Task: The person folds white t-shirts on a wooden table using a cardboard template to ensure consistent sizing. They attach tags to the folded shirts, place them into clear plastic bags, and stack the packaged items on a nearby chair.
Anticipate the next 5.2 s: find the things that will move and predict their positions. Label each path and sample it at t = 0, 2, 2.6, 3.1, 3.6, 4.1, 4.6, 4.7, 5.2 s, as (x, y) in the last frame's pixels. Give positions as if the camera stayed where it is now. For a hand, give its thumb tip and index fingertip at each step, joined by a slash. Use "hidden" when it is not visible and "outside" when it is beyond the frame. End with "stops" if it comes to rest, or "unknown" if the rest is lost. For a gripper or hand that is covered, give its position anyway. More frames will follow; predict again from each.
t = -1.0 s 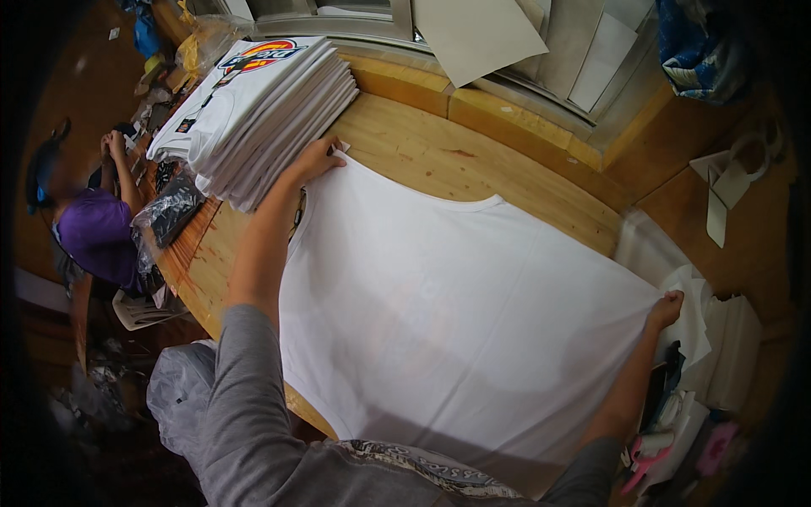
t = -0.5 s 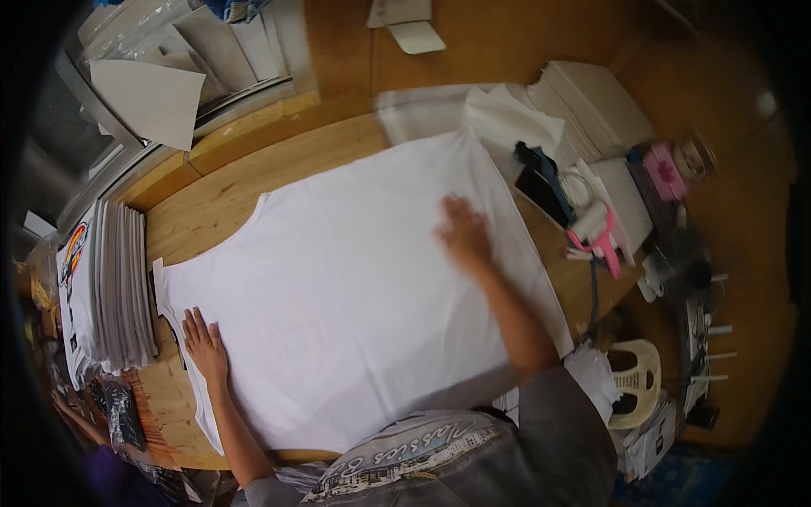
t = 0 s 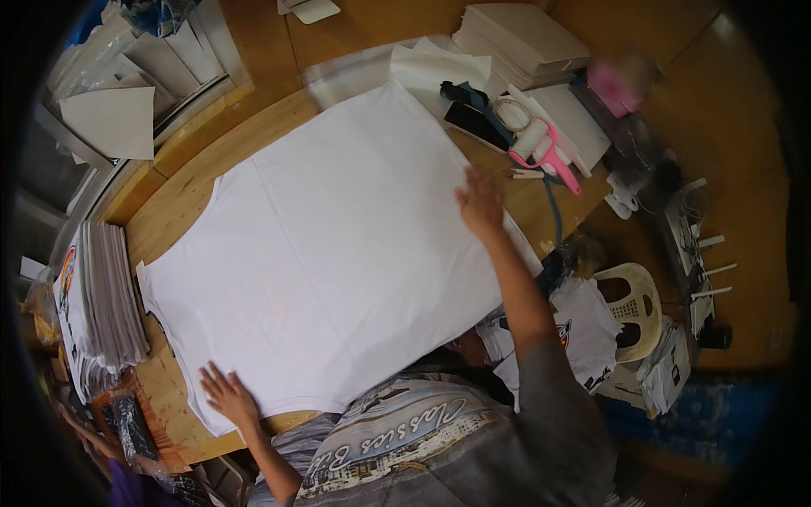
white sleeveless logo shirt: (332, 260) (332, 260) (332, 260) (332, 260) (332, 260) (364, 222) (376, 247) (380, 267) (345, 263)
brown cardboard sheet: hidden (524, 23) (306, 225) (237, 315) (226, 326) (228, 333) stops
left hand: (233, 372)/(213, 360) (350, 348)/(326, 327) (333, 265)/(307, 249) (208, 364)/(186, 357) (238, 334)/(213, 331) (245, 320)/(220, 315) (251, 305)/(224, 291) (248, 297)/(229, 277) (254, 301)/(260, 277)
right hand: (434, 207)/(445, 179) (535, 44)/(540, 43) (390, 215)/(383, 197) (300, 244)/(287, 217) (280, 255)/(268, 231) (245, 185)/(235, 175) (262, 232)/(257, 227) (270, 264)/(262, 265) (365, 114)/(364, 114)

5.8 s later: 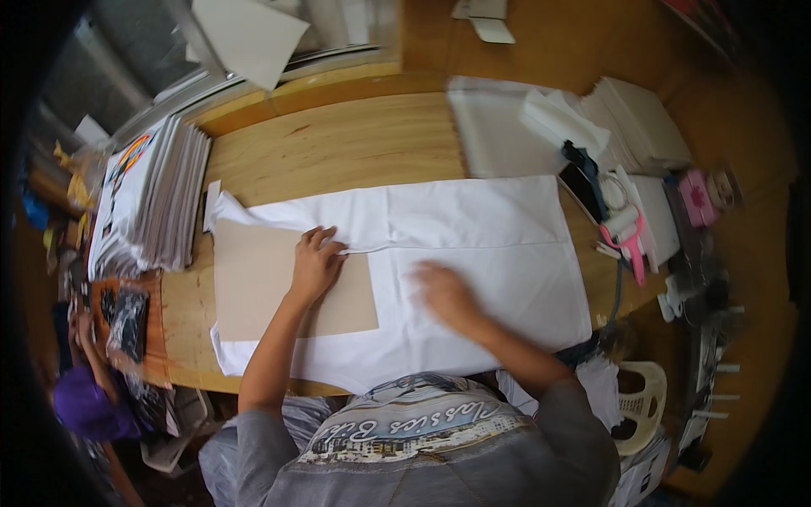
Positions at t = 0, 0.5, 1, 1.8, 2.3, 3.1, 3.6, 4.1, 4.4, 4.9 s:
white sleeveless logo shirt: (399, 279) (408, 282) (396, 277) (411, 267) (396, 270) (406, 284) (399, 243) (409, 245) (415, 247) (375, 247)
left hand: (341, 258)/(342, 246) (342, 260)/(345, 251) (342, 260)/(345, 252) (324, 251)/(327, 235) (213, 243)/(215, 238) (353, 398)/(364, 386) (333, 267)/(334, 255) (339, 261)/(335, 254) (337, 261)/(337, 252) (344, 249)/(341, 240)
right hand: (432, 287)/(429, 269) (532, 195)/(540, 181) (544, 204)/(542, 170) (351, 296)/(342, 253) (351, 298)/(340, 259) (578, 329)/(593, 323) (570, 237)/(572, 228) (571, 239)/(575, 227) (577, 262)/(588, 236) (403, 273)/(394, 242)

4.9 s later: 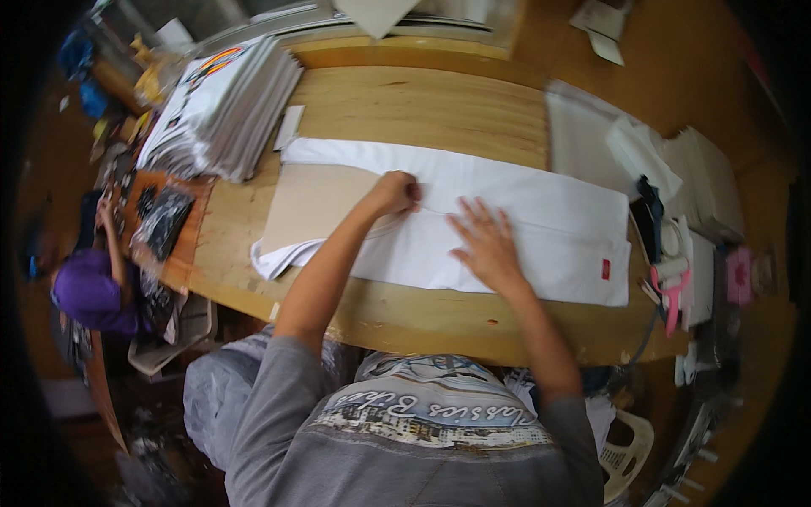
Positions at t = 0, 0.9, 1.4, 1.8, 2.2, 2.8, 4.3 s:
white sleeveless logo shirt: (437, 218) (440, 210) (456, 224) (464, 248) (481, 248) (453, 249) (433, 247)
left hand: (413, 208)/(413, 198) (258, 231)/(242, 230) (256, 235)/(233, 237) (313, 264)/(292, 238) (574, 272)/(571, 260) (552, 254)/(538, 224) (573, 329)/(577, 312)

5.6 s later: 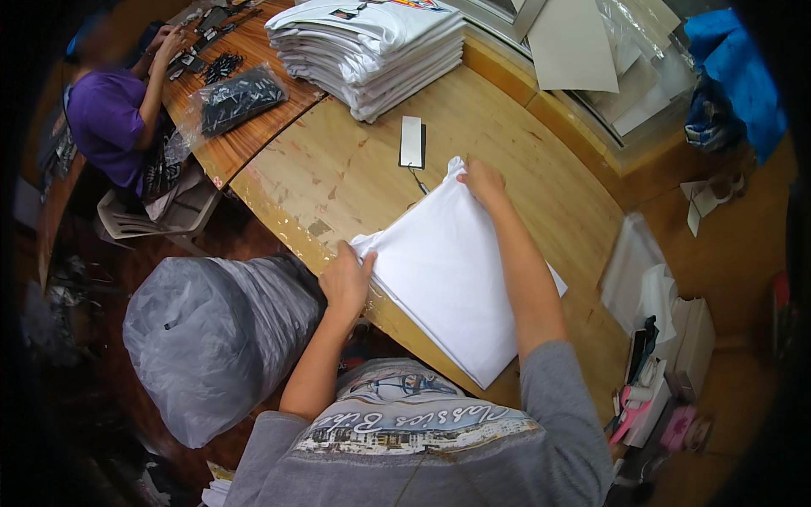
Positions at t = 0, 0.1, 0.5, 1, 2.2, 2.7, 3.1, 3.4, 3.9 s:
white sleeveless logo shirt: (450, 273) (450, 273) (507, 185) (495, 261) (485, 271) stops
black and white hang tags: (412, 141) (412, 141) (412, 141) (412, 141) (522, 244) (513, 246) (513, 246) (513, 251) (512, 253)
left hand: (372, 253)/(351, 255) (369, 254)/(345, 254) (432, 133)/(421, 120) (403, 309)/(411, 300) (501, 255)/(499, 225) (478, 264)/(491, 245) (482, 300)/(475, 289) (488, 296)/(482, 287) (484, 292)/(481, 291)
right hand: (460, 176)/(469, 170) (461, 177)/(470, 167) (593, 120)/(605, 109) (537, 345)/(534, 340) (519, 258)/(542, 238) (507, 304)/(505, 292) (491, 333)/(490, 324) (497, 294)/(498, 286) (493, 293)/(493, 289)

